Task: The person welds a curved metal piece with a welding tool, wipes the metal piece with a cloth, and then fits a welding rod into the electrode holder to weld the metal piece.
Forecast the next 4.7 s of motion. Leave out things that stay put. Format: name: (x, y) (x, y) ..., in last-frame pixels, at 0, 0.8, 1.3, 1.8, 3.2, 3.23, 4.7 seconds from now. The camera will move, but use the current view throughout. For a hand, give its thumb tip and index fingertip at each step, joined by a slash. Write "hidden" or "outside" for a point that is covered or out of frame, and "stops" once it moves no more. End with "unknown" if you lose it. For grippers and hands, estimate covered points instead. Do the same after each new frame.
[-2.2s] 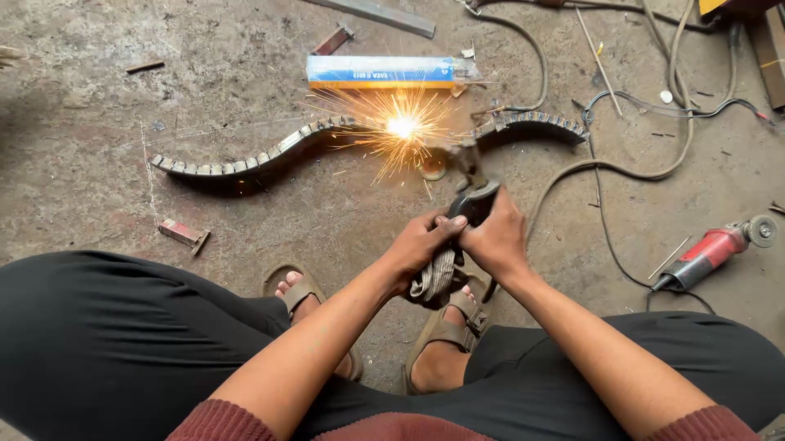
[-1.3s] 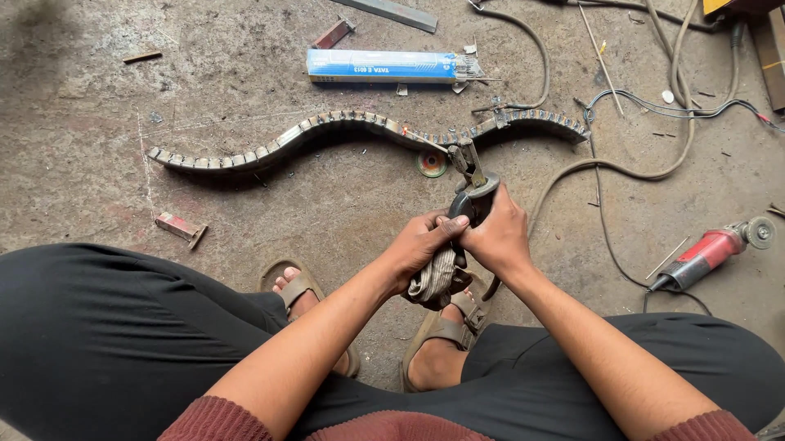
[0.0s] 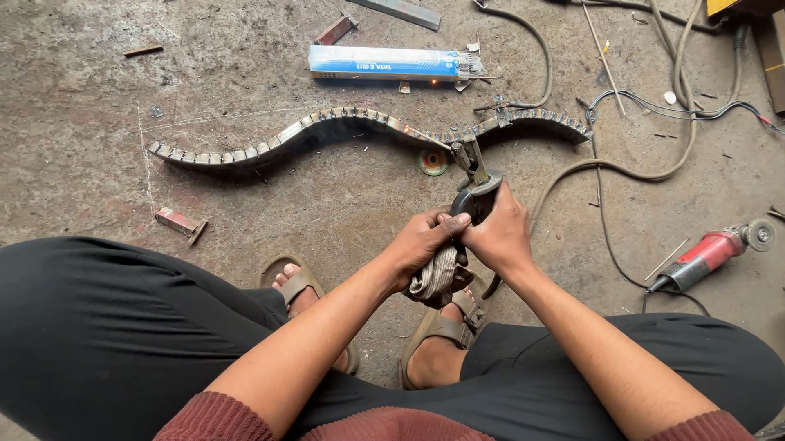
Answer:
black electrode holder with welding rod: (477, 191) (475, 192) (477, 194) (474, 193) (473, 195) (473, 195) (511, 158)
crumpled grey-beige cloth: (435, 276) (435, 275) (436, 274) (434, 275) (433, 274) (433, 274) (436, 258)
left hand: (465, 215)/(469, 224) (465, 215)/(466, 228) (464, 214)/(468, 224) (464, 213)/(467, 225) (463, 213)/(461, 226) (463, 213)/(461, 225) (444, 193)/(449, 195)
right hand: (443, 216)/(476, 190) (445, 216)/(475, 189) (443, 213)/(476, 187) (442, 214)/(474, 188) (440, 213)/(474, 189) (440, 212)/(474, 186) (467, 165)/(505, 151)

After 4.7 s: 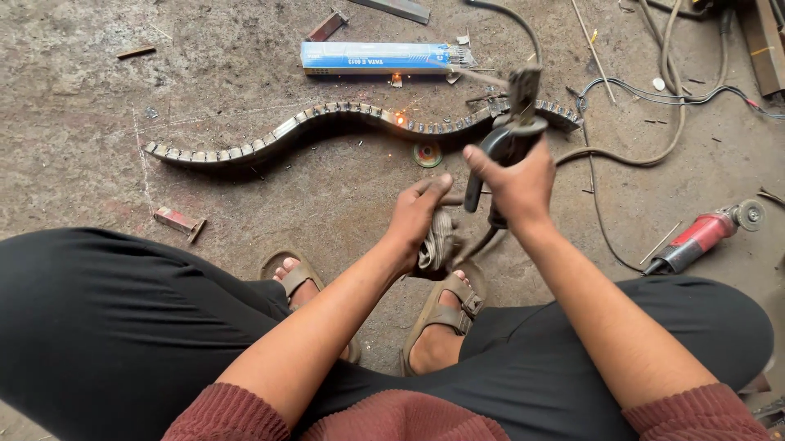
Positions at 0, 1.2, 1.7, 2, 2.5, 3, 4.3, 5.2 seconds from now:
black electrode holder with welding rod: (509, 143) (484, 144) (463, 130) (456, 134) (471, 138) (457, 141) stops
crumpled grey-beige cloth: (437, 245) (434, 208) (422, 199) (417, 210) (381, 315) stops
left hand: (443, 181)/(448, 184) (439, 173)/(448, 165) (428, 183)/(425, 163) (422, 191)/(427, 182) (405, 241)/(406, 224) (453, 176)/(442, 179) stops
right hand: (465, 152)/(503, 138) (449, 151)/(470, 137) (428, 146)/(463, 124) (422, 152)/(457, 124) (437, 162)/(471, 134) (427, 164)/(456, 136) stops

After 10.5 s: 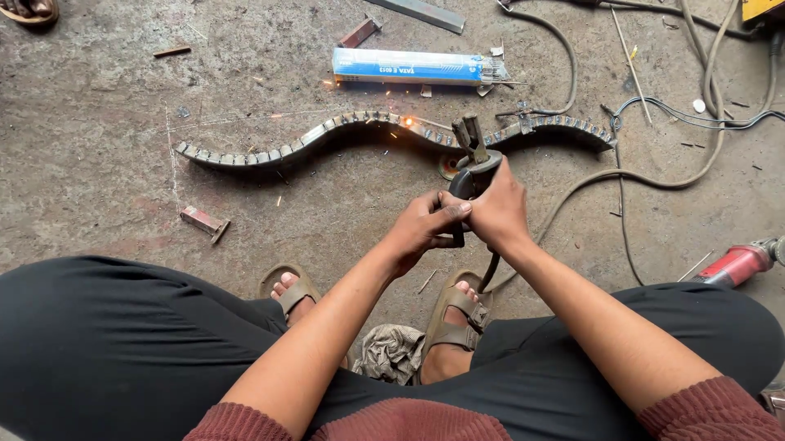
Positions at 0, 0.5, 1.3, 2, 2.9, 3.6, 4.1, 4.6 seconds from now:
left hand: (465, 207)/(458, 212) (465, 205)/(458, 212) (467, 206)/(461, 211) (467, 207)/(460, 212) (466, 205)/(460, 210) (464, 205)/(465, 199) (447, 215)/(455, 211) (459, 183)/(461, 187)
right hand: (444, 193)/(473, 167) (444, 192)/(474, 165) (445, 193)/(474, 167) (442, 194)/(472, 167) (444, 191)/(475, 166) (448, 184)/(471, 167) (439, 197)/(480, 172) (468, 180)/(491, 173)

